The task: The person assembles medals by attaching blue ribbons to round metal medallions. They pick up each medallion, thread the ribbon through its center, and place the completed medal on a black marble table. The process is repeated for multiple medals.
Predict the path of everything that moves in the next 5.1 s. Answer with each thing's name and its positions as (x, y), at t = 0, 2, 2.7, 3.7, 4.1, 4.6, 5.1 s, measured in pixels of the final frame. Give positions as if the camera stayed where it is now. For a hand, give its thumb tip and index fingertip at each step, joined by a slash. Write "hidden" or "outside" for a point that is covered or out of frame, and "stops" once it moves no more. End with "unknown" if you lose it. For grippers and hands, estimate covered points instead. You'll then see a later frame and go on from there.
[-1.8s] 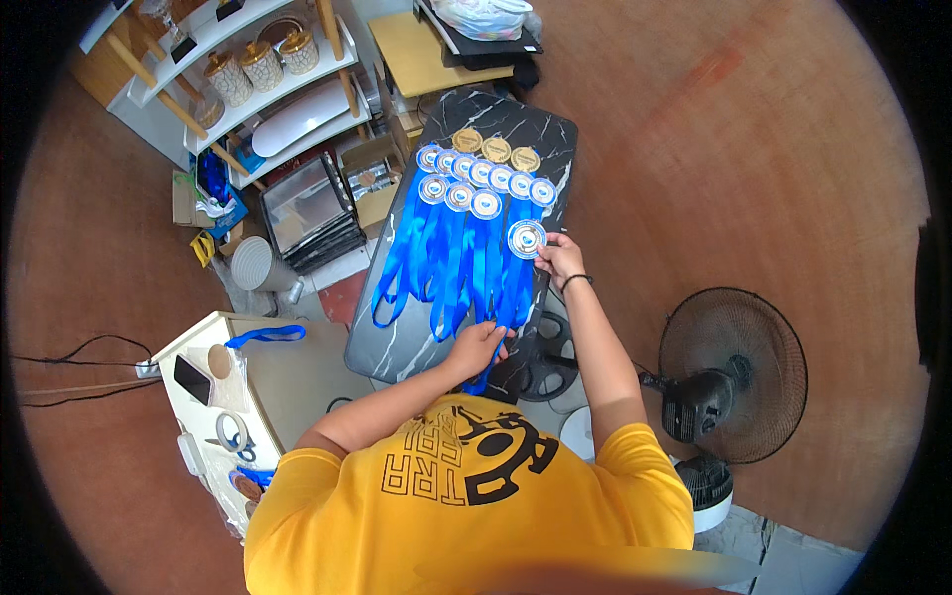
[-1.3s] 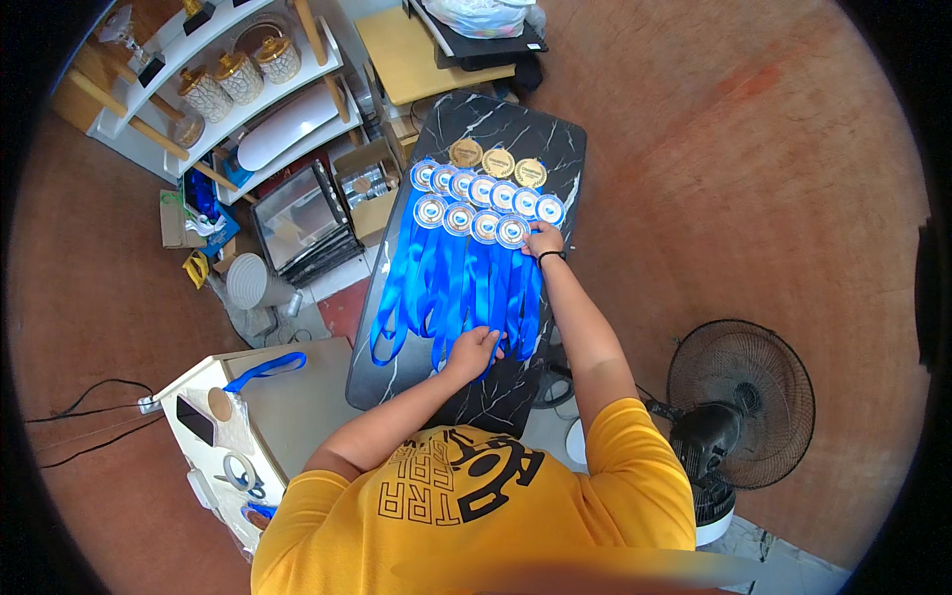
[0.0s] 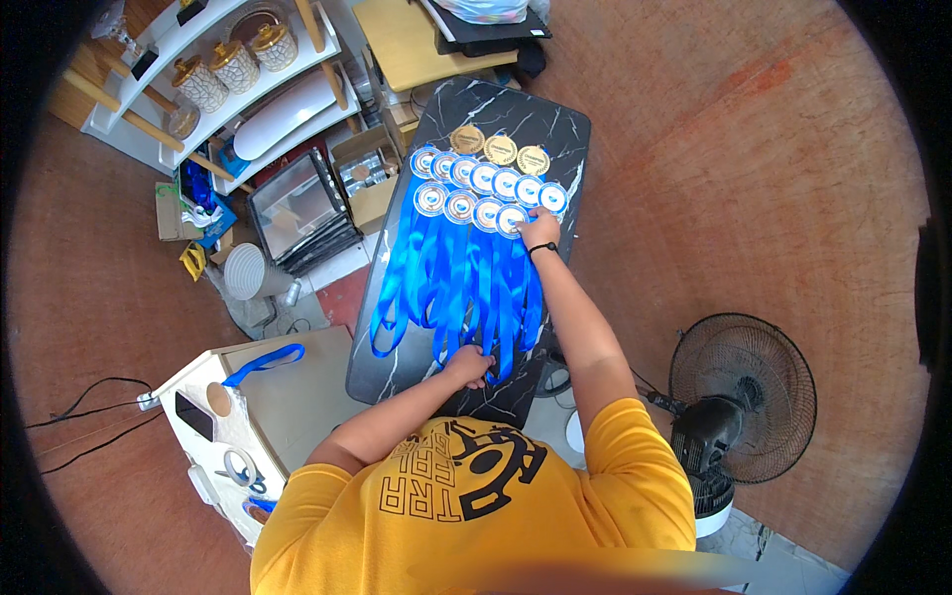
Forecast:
round medal with blue ribbon: (219, 399) (201, 401) (479, 379) (497, 366) (494, 365) (511, 261) hidden
left hand: (493, 360)/(490, 365) (210, 385)/(206, 383) (447, 367)/(445, 366) (460, 213)/(452, 190) (457, 213)/(451, 190) (475, 219)/(462, 197) (484, 222)/(470, 205)
right hand: (522, 223)/(534, 214) (588, 309)/(588, 303) (483, 371)/(478, 361) (504, 350)/(499, 352) (500, 349)/(494, 353) (504, 225)/(508, 225) (499, 200)/(503, 198)

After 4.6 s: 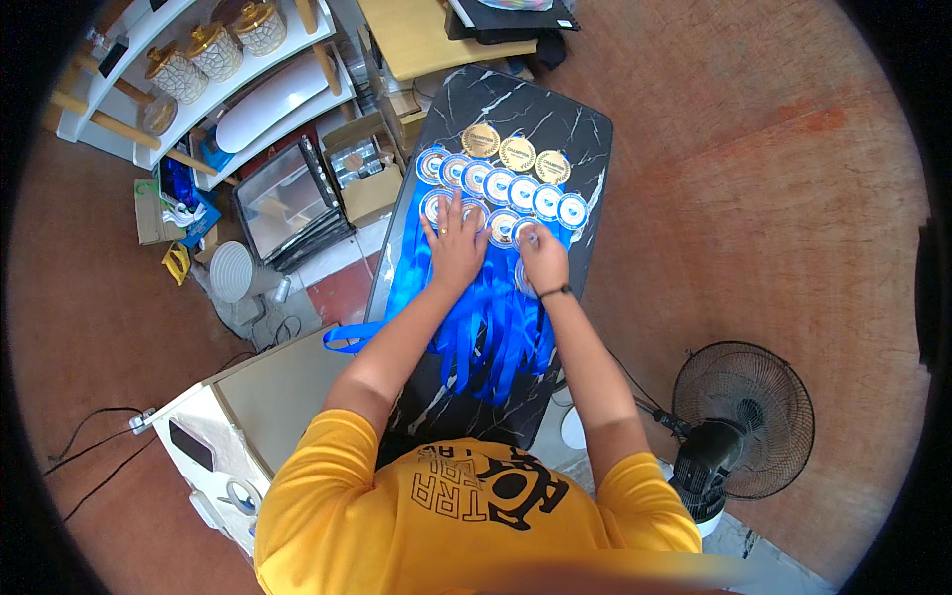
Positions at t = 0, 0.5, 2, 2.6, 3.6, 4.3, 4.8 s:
round medal with blue ribbon: (525, 278) hidden (530, 376) (513, 398) (536, 413) (544, 423) (552, 432)
left hand: (487, 231)/(474, 205) (496, 234)/(481, 214) (497, 296)/(495, 265) (476, 339)/(468, 328) (483, 331)/(494, 322) (490, 343)/(496, 325) (491, 332)/(497, 303)
right hand: (520, 239)/(523, 238) (513, 208)/(516, 206) (494, 347)/(501, 345) (489, 363)/(491, 365) (526, 377)/(533, 364) (536, 391)/(528, 394) (547, 401)/(537, 404)

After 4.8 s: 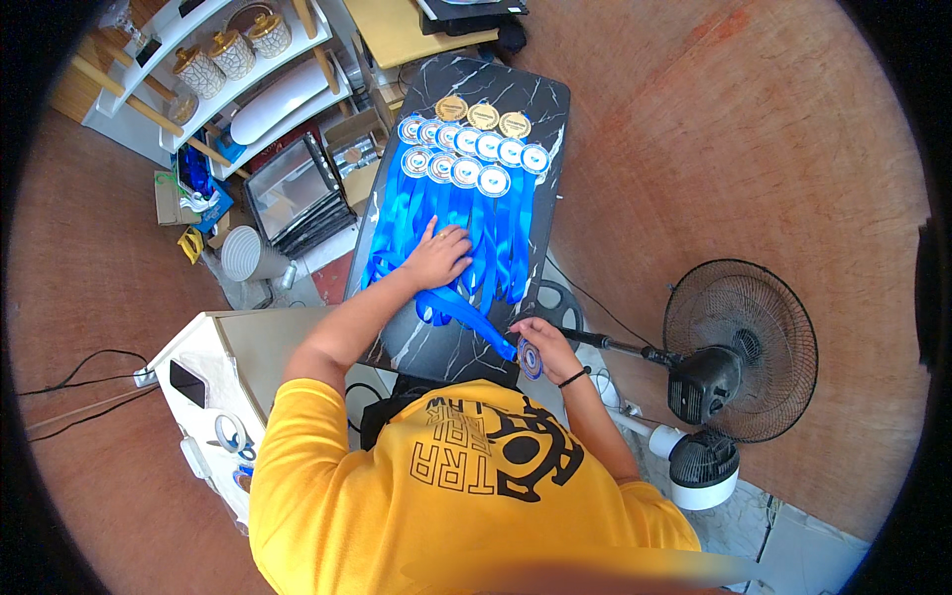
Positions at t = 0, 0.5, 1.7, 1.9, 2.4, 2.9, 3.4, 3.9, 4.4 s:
round medal with blue ribbon: (530, 358) (530, 356) (529, 202) (521, 188) stops
left hand: (467, 267)/(473, 243) (487, 277)/(488, 248) (512, 305)/(520, 312) (508, 288)/(515, 293) (506, 291)/(511, 297) (505, 310)/(505, 318) (506, 312)/(504, 320) (506, 320)/(503, 329) (482, 330)/(477, 328)
right hand: (522, 324)/(513, 330) (529, 332)/(519, 330) (538, 205)/(543, 197) (527, 191)/(532, 186) (523, 192)/(531, 189) (518, 189)/(531, 182) (485, 199)/(487, 183) (508, 190)/(511, 182) (537, 273)/(538, 263)

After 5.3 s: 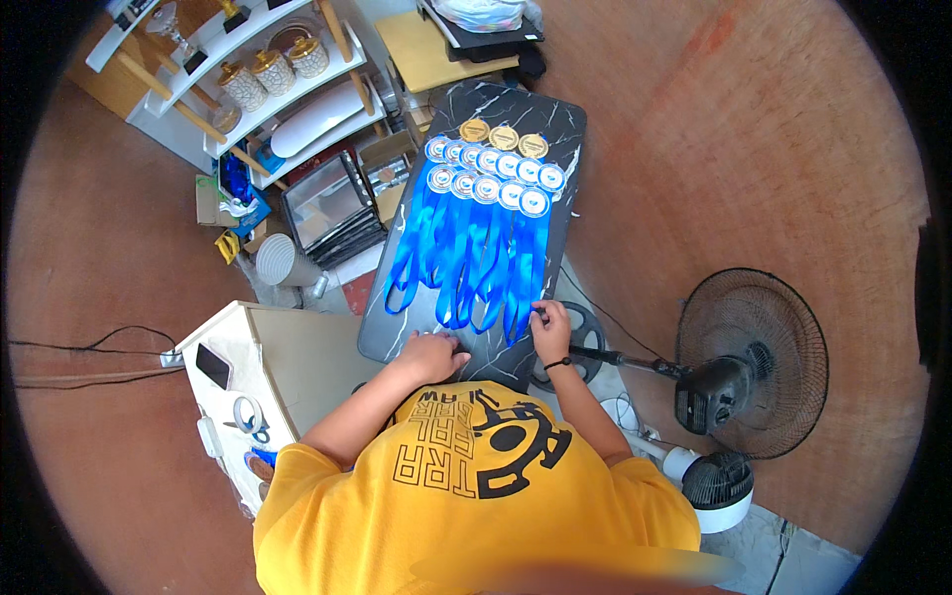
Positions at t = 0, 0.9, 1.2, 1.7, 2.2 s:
left hand: (467, 357)/(454, 345) (428, 302)/(469, 301) (312, 337)/(339, 320) (243, 363)/(224, 369) (234, 352)/(219, 371)
right hand: (535, 315)/(535, 307) (429, 363)/(413, 311) (496, 297)/(502, 260) (504, 215)/(503, 172) unknown

